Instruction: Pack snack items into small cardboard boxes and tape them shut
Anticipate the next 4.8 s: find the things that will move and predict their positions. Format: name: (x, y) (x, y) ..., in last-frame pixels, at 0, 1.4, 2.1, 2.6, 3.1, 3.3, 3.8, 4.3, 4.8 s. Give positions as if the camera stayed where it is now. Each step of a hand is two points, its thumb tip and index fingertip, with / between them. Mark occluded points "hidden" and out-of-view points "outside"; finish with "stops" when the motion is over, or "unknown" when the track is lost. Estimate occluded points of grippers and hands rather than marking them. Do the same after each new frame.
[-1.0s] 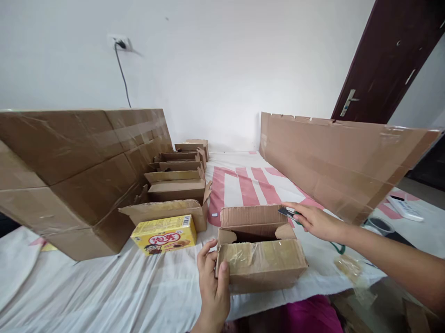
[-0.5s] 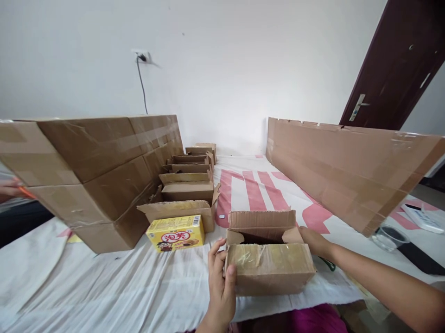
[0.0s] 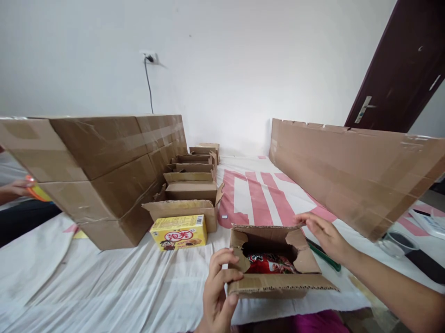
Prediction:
left hand: (234, 296)/(242, 280) (241, 271)/(245, 251) (241, 269)/(245, 252) (241, 269)/(245, 253) (240, 269)/(244, 252) (240, 269)/(244, 253) (241, 267)/(243, 253) (241, 268)/(243, 254) (244, 254)/(242, 249)
right hand: (306, 221)/(294, 221) (316, 256)/(309, 242) (276, 235)/(269, 233) (272, 239)/(269, 238) (271, 239)/(268, 238) (273, 239)/(269, 239) (272, 240)/(272, 243) (272, 238)/(270, 240) (312, 250)/(309, 241)

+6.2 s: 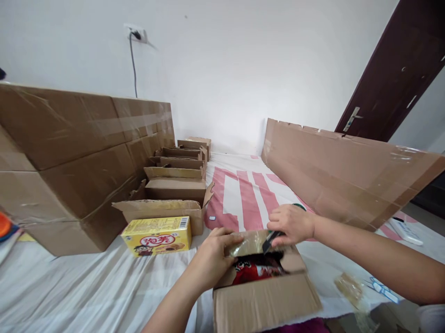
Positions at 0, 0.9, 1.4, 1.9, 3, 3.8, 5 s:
utility knife with green lanyard: (273, 239) (271, 224) (273, 235) (267, 231) (264, 233) (296, 246) (296, 246)
right hand: (269, 250)/(273, 237) (270, 231)/(276, 219) (272, 241)/(278, 229) (265, 236)/(272, 225) (264, 243)/(269, 230) (294, 234)/(293, 232) (280, 241)/(281, 240)

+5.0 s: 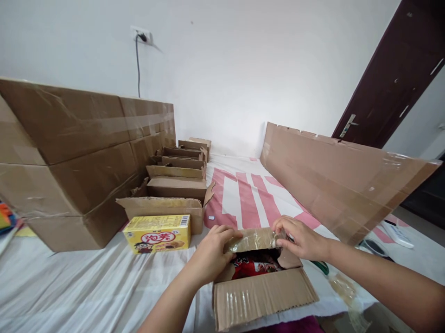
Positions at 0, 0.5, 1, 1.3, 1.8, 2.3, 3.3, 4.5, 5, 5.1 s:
small cardboard box with red snack bag: (260, 275) (259, 274) (262, 273) (262, 272) (261, 273) (261, 276) (261, 280) (261, 289) (264, 285) (264, 285)
utility knife with green lanyard: (294, 244) (294, 244) (294, 244) (295, 244) (297, 244) (288, 222) (266, 235) (267, 240) (279, 225) (281, 223)
left hand: (227, 255)/(243, 238) (228, 254)/(237, 231) (229, 253)/(233, 234) (226, 251)/(231, 233) (234, 253)/(232, 235) (233, 257)/(232, 237) (234, 257)/(233, 236) (236, 261)/(236, 238) stops
right hand: (279, 239)/(279, 238) (344, 286)/(343, 289) unknown

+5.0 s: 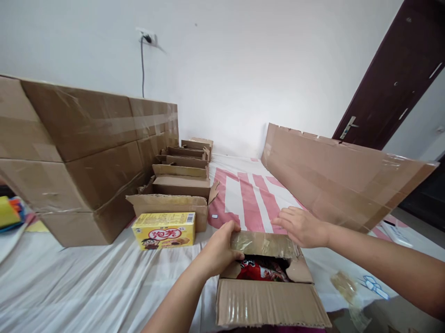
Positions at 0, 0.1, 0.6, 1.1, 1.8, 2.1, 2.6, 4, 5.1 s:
small cardboard box with red snack bag: (268, 279) (268, 280) (267, 279) (266, 280) (263, 275) (263, 275) (267, 275) (267, 270) (268, 270)
utility knife with green lanyard: (282, 223) (284, 221) (269, 240) (273, 249) (322, 234) (341, 268) (328, 252) (249, 236) (249, 237)
right hand: (286, 229)/(273, 226) (288, 230)/(273, 223) (269, 250)/(264, 244) (281, 247)/(270, 252) (313, 239)/(316, 243) (337, 274)/(338, 273) (323, 259)/(324, 253) (248, 234)/(250, 232) (250, 234)/(250, 234)

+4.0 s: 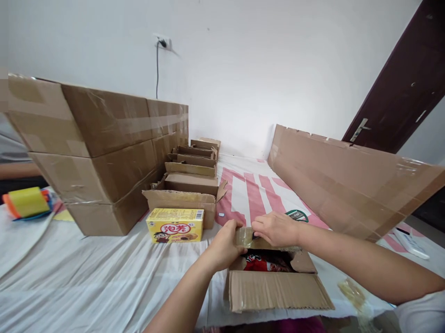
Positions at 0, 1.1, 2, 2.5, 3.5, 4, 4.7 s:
utility knife with green lanyard: (256, 235) (256, 236) (257, 238) (258, 240) hidden hidden (262, 228)

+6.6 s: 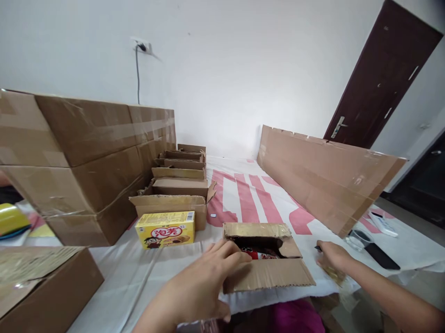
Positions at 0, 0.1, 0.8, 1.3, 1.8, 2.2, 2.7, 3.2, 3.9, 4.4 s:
utility knife with green lanyard: (320, 248) (318, 244) (284, 245) (261, 228) (287, 232) (285, 237) (279, 251) (265, 236) (287, 214) (292, 227)
left hand: (233, 298)/(249, 263) (234, 267)/(245, 249) (231, 239)/(235, 236) (233, 237)/(234, 231) (233, 239)/(235, 235) (235, 239)/(236, 235) (234, 238)/(236, 235) (237, 237)/(236, 235) (234, 261)/(236, 259) (232, 267)/(243, 235)
right hand: (322, 259)/(320, 252) (316, 250)/(316, 248) (273, 256)/(276, 244) (259, 226)/(259, 229) (283, 232)/(285, 236) (272, 249)/(268, 235) (279, 248)/(262, 249) (253, 245)/(255, 237) (279, 216)/(281, 218) (286, 218)/(285, 219)

